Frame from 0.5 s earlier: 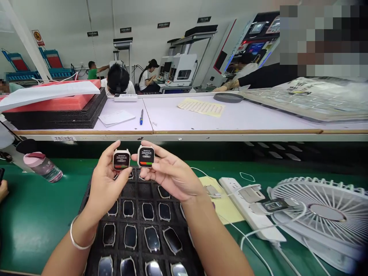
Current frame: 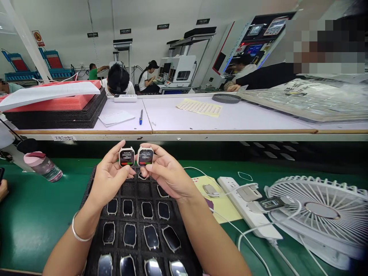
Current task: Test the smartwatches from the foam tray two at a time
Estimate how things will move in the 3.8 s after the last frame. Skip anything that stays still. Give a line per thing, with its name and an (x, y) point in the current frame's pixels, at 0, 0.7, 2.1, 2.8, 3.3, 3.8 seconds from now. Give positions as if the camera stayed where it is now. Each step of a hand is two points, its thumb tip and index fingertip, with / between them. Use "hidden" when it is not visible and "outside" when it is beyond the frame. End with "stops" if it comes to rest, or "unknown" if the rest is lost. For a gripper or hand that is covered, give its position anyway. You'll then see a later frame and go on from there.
silver smartwatch with black screen: (127, 157) (130, 161) (128, 87) (121, 81) (125, 141) (126, 153)
silver smartwatch with black screen: (145, 156) (147, 158) (153, 85) (154, 80) (148, 140) (144, 152)
left hand: (132, 164)/(125, 141) (130, 163)/(130, 147) (138, 101)/(128, 62) (133, 95)/(120, 54) (133, 150)/(126, 123) (133, 158)/(128, 137)
right hand: (143, 166)/(141, 147) (141, 165)/(142, 149) (151, 103)/(148, 67) (152, 96)/(149, 62) (147, 154)/(142, 127) (142, 158)/(140, 140)

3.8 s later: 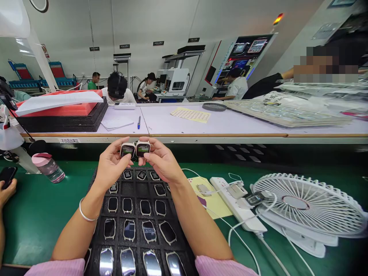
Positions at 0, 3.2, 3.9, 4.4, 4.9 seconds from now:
silver smartwatch with black screen: (128, 151) (129, 179) stops
silver smartwatch with black screen: (143, 150) hidden hidden (148, 183) (144, 180)
left hand: (133, 155)/(129, 138) (128, 174)/(132, 171) (129, 175)/(130, 172) (131, 178)/(130, 174) (131, 187)/(130, 174)

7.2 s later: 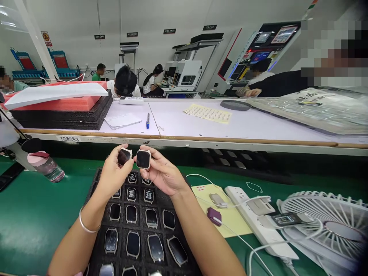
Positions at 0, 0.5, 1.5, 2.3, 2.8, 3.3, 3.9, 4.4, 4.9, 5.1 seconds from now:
silver smartwatch with black screen: (124, 157) (124, 158) (124, 159) (124, 159) (126, 160) (126, 160) (128, 155) (133, 160) stops
silver smartwatch with black screen: (143, 159) (145, 160) (149, 163) (150, 164) (150, 164) (150, 165) (150, 158) (156, 158) (158, 160) (158, 160)
left hand: (133, 160)/(128, 145) (132, 161)/(128, 146) (135, 161)/(129, 146) (135, 162)/(130, 146) (136, 163)/(131, 147) (138, 163)/(131, 147) (136, 159)/(127, 143) (134, 156)/(132, 150) (138, 163)/(134, 153) (138, 163)/(134, 153)
right hand: (147, 159)/(140, 147) (149, 161)/(140, 150) (152, 163)/(142, 151) (154, 164)/(145, 152) (154, 164)/(145, 153) (154, 164)/(144, 153) (152, 156)/(144, 145) (152, 158)/(147, 148) (149, 162)/(147, 150) (150, 161)/(147, 151)

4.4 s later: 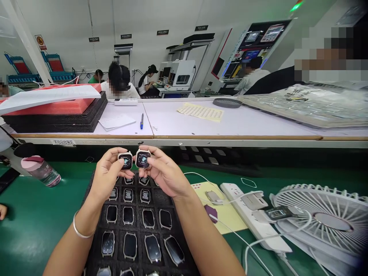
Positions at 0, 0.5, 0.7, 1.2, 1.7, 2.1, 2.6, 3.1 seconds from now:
left hand: (127, 158)/(125, 152) (130, 164)/(127, 154) (131, 164)/(127, 154) (132, 164)/(128, 155) (132, 162)/(130, 152) (130, 162)/(130, 154) (129, 161)/(129, 154) (132, 162)/(129, 152)
right hand: (144, 159)/(140, 149) (142, 162)/(140, 151) (142, 161)/(140, 151) (141, 167)/(139, 151) (141, 164)/(141, 150) (142, 160)/(141, 151) (141, 167)/(140, 151) (141, 164)/(139, 151)

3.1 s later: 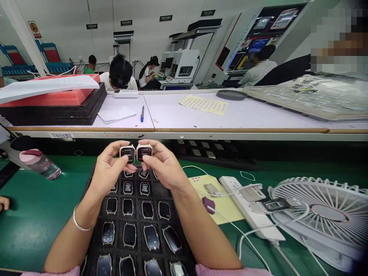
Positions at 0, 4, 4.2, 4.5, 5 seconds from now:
silver smartwatch with black screen: (127, 154) hidden hidden (124, 148) (121, 148)
silver smartwatch with black screen: (144, 153) hidden (287, 248) (144, 146) (143, 149)

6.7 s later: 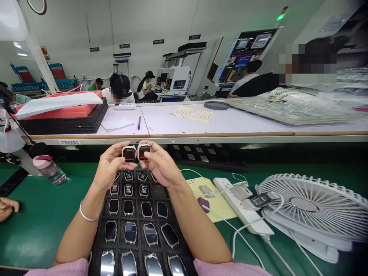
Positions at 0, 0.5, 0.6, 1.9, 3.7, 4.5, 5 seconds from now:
silver smartwatch with black screen: (129, 153) (126, 112) (126, 110) (125, 153) hidden hidden (143, 164)
silver smartwatch with black screen: (144, 152) (143, 111) (143, 110) (142, 152) hidden hidden (163, 172)
left hand: (128, 158)/(128, 143) (126, 121)/(125, 99) (129, 119)/(126, 97) (134, 159)/(126, 141) unknown
right hand: (144, 152)/(140, 144) (145, 100)/(140, 100) (145, 103)/(140, 97) (143, 163)/(138, 142) unknown

